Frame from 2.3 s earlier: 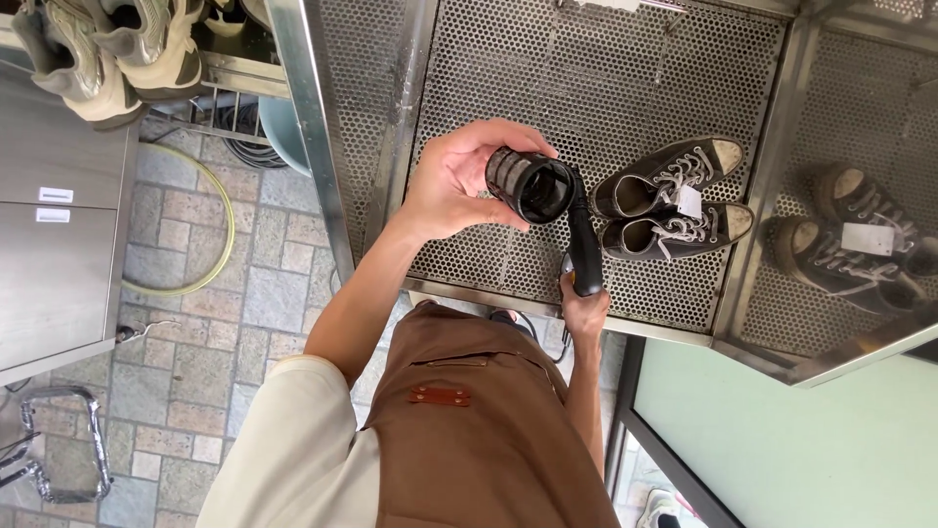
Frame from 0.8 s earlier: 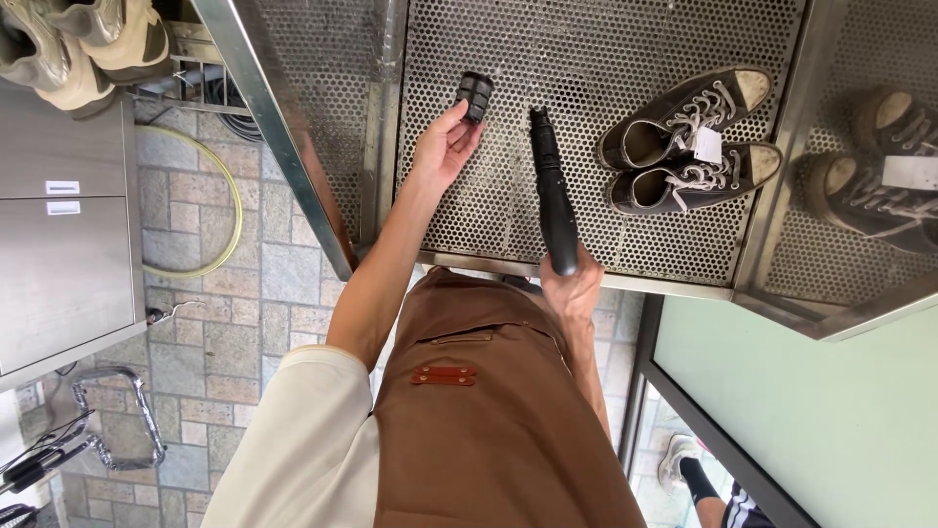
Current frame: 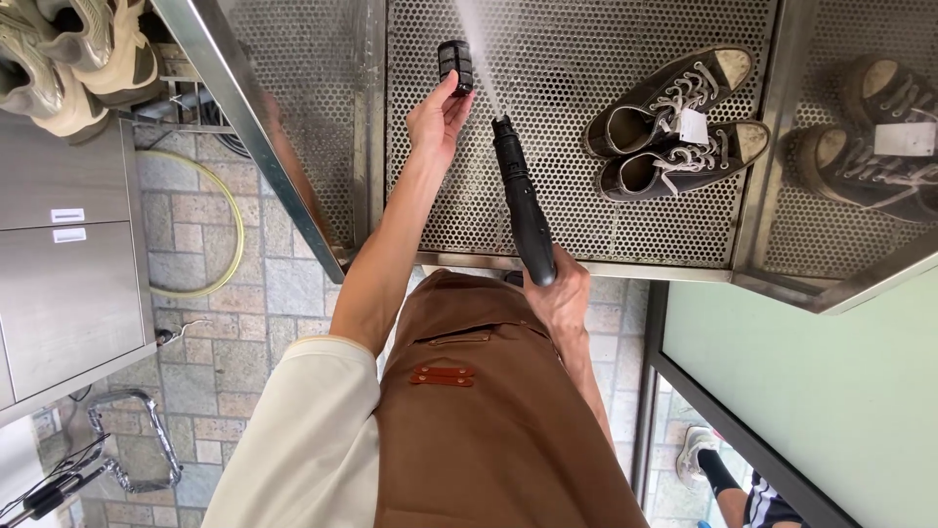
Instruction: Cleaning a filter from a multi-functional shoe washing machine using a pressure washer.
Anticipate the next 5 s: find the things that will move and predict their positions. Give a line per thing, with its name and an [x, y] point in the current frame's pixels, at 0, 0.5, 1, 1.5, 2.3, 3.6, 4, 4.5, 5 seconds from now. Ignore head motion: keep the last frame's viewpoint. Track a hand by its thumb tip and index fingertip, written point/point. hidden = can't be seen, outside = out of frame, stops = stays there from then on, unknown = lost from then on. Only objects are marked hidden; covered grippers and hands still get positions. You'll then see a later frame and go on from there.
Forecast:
black cylindrical mesh filter: [456, 67] [462, 71] [460, 66] [440, 63] [453, 46] [457, 73] [470, 94] [498, 116] [502, 114]
black pressure washer spray gun: [523, 204] [512, 207] [515, 204] [504, 211] [509, 205] [543, 205] [529, 211] [524, 205] [521, 197]
left hand: [453, 77]/[459, 82] [460, 79]/[464, 82] [457, 77]/[461, 83] [442, 69]/[445, 76] [448, 58]/[454, 58] [478, 98]/[467, 61] [477, 104]/[453, 57] [495, 117]/[502, 100] [490, 104]/[499, 105]
right hand: [534, 262]/[541, 255] [506, 262]/[530, 265] [518, 261]/[533, 260] [521, 269]/[530, 258] [526, 271]/[534, 257] [546, 273]/[558, 258] [540, 276]/[551, 259] [533, 263]/[541, 248] [534, 256]/[541, 245]

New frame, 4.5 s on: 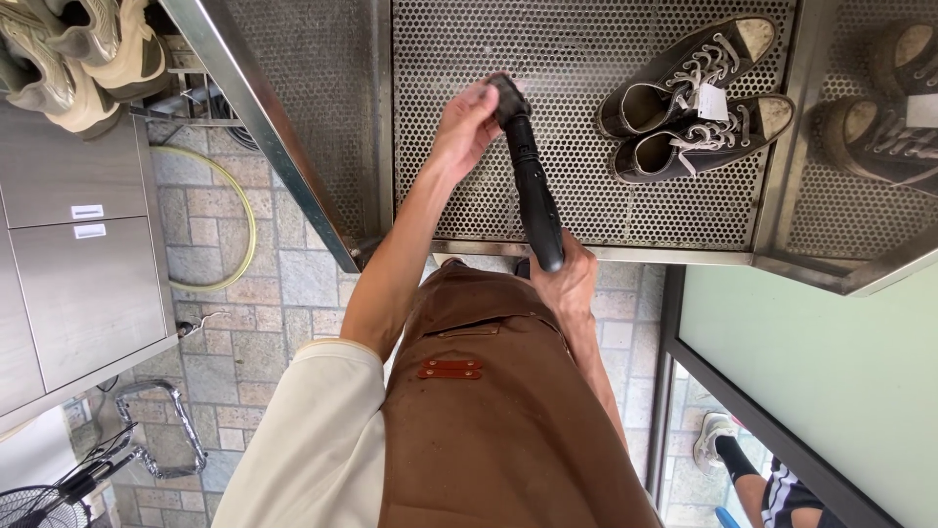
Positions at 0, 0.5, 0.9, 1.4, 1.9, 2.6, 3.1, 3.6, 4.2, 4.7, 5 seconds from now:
black cylindrical mesh filter: [506, 100] [509, 98] [507, 92] [502, 88] hidden hidden hidden hidden [554, 39] [488, 89] [456, 54]
black pressure washer spray gun: [533, 191] [531, 183] [533, 182] [525, 182] [533, 181] [609, 169] [611, 170] [594, 167] [610, 157] [624, 154] [624, 153]
left hand: [502, 100]/[509, 83] [497, 87]/[507, 88] [484, 82]/[513, 81] [480, 75]/[505, 75] [476, 89]/[481, 82] [582, 64]/[582, 40] outside unknown
right hand: [544, 251]/[552, 235] [545, 243]/[551, 232] [543, 244]/[557, 224] [537, 246]/[551, 223] [544, 248]/[553, 236] [600, 218]/[608, 217] [607, 214]/[629, 200] [603, 221]/[614, 204] [599, 208]/[602, 210] [599, 210]/[604, 202] [600, 208]/[606, 201]

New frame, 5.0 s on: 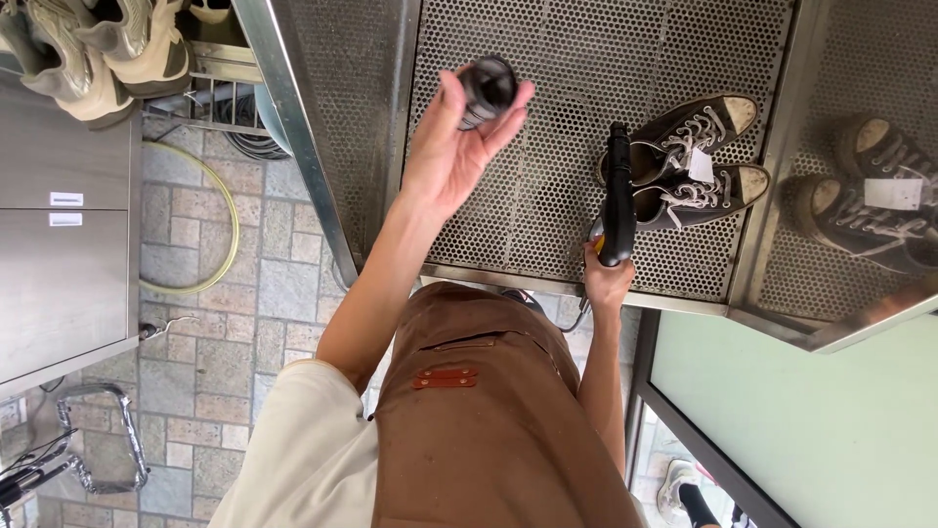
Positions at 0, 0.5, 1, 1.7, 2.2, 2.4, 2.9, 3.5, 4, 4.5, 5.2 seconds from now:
black cylindrical mesh filter: [485, 91] [468, 84] [475, 100] [477, 118] stops
black pressure washer spray gun: [617, 198] [616, 196] [568, 211] [534, 221] [516, 236] [517, 235] [511, 239] [502, 236] [497, 236] [505, 234] [518, 235]
left hand: [456, 85]/[496, 75] [450, 92]/[456, 83] [473, 111]/[468, 86] [466, 133]/[478, 101] [467, 109]/[472, 103] [474, 117]/[471, 113] [473, 116]/[471, 115] [480, 109]/[471, 118] [475, 110]/[470, 117] stops
right hand: [591, 246]/[597, 240] [591, 245]/[597, 239] [568, 269]/[571, 261] [548, 277]/[551, 270] [537, 281]/[539, 278] [537, 279]/[547, 278] [527, 289]/[533, 282] [520, 290]/[524, 283] [514, 281]/[531, 278] [518, 282]/[534, 282] [525, 290]/[533, 281]

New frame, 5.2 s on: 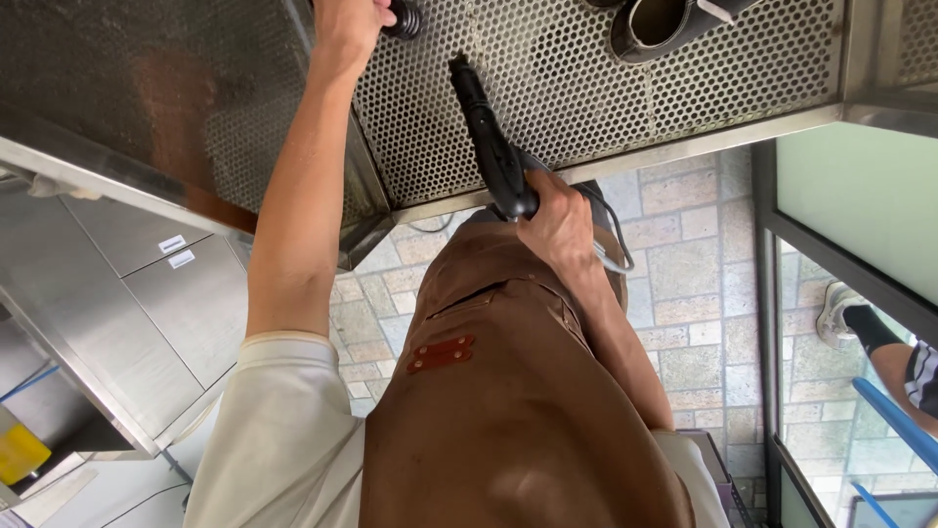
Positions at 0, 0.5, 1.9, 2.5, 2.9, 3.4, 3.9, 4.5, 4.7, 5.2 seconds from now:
black pressure washer spray gun: [492, 144] [492, 159] [483, 159] [489, 151] [500, 160] [487, 174] [481, 166] [484, 163] [497, 152] [488, 171]
left hand: [389, 12]/[383, 16] [392, 35]/outside [388, 13]/[379, 11] [387, 10]/[379, 11] [397, 27]/[382, 4] [385, 18]/[378, 14] [386, 19]/[378, 17] [385, 18]/[375, 15] [386, 23]/[375, 19] [395, 31]/[384, 8]
right hand: [527, 205]/[531, 192] [530, 214]/[534, 202] [529, 220]/[531, 202] [520, 212]/[528, 194] [538, 217]/[541, 196] [526, 231]/[533, 210] [514, 223]/[530, 209] [524, 220]/[531, 199] [530, 217]/[537, 200] [520, 224]/[533, 206]

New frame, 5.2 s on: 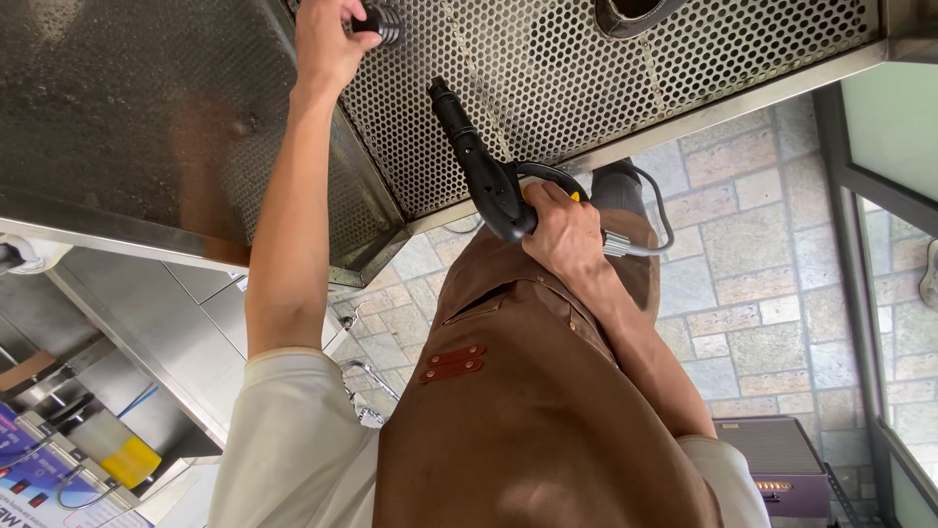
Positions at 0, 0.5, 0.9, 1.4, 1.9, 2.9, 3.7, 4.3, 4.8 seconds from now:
left hand: [376, 37]/[360, 16] [366, 36]/[348, 15] [348, 25]/[351, 7] [349, 22]/[354, 7] [347, 24]/[353, 8] [364, 30]/[355, 5] [363, 29]/[358, 14] [377, 45]/[366, 16] [374, 43]/[367, 17]
right hand: [521, 216]/[532, 196] [519, 214]/[530, 196] [517, 210]/[527, 192] [514, 214]/[531, 197] [527, 214]/[533, 185] [524, 217]/[533, 193] [531, 202]/[539, 177] [527, 214]/[536, 192] [519, 216]/[531, 194]

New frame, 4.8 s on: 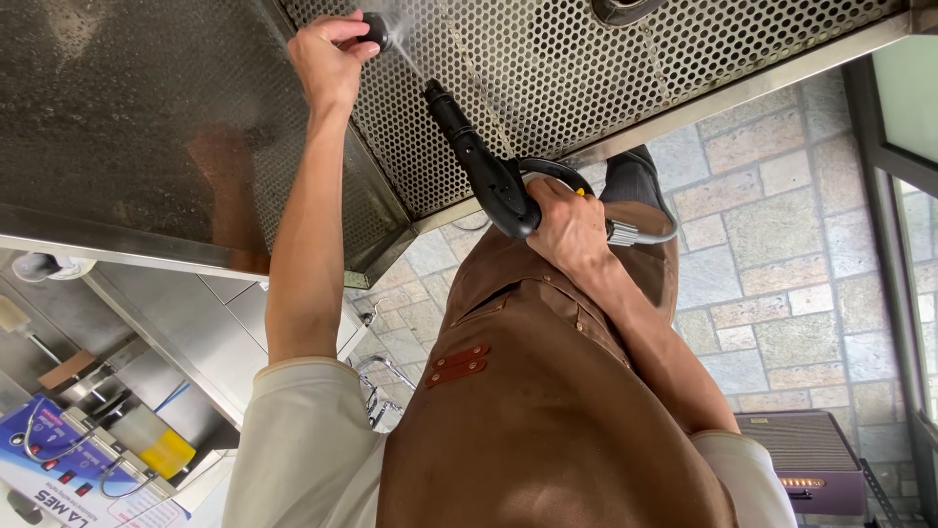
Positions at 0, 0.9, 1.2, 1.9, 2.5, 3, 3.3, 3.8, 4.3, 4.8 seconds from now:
black cylindrical mesh filter: [377, 32] [387, 37] [387, 34] [384, 39] [397, 46] [392, 45] [393, 46] [397, 53] [400, 59] [398, 67]
black pressure washer spray gun: [482, 164] [496, 159] [489, 167] [489, 163] [494, 161] [497, 179] [496, 180] [499, 166] [501, 175] [492, 177]
left hand: [373, 43]/[365, 17] [385, 38]/[361, 7] [381, 43]/[364, 18] [382, 43]/[368, 18] [385, 49]/[389, 17] [383, 53]/[366, 27] [381, 57]/[368, 32] [385, 60]/[386, 30] [394, 66]/[372, 37] [394, 73]/[371, 50]
right hand: [522, 212]/[534, 190] [535, 208]/[547, 188] [530, 214]/[543, 197] [522, 208]/[539, 185] [530, 204]/[548, 185] [533, 221]/[548, 200] [531, 223]/[548, 200] [542, 212]/[556, 195] [531, 219]/[551, 201] [530, 222]/[545, 201]

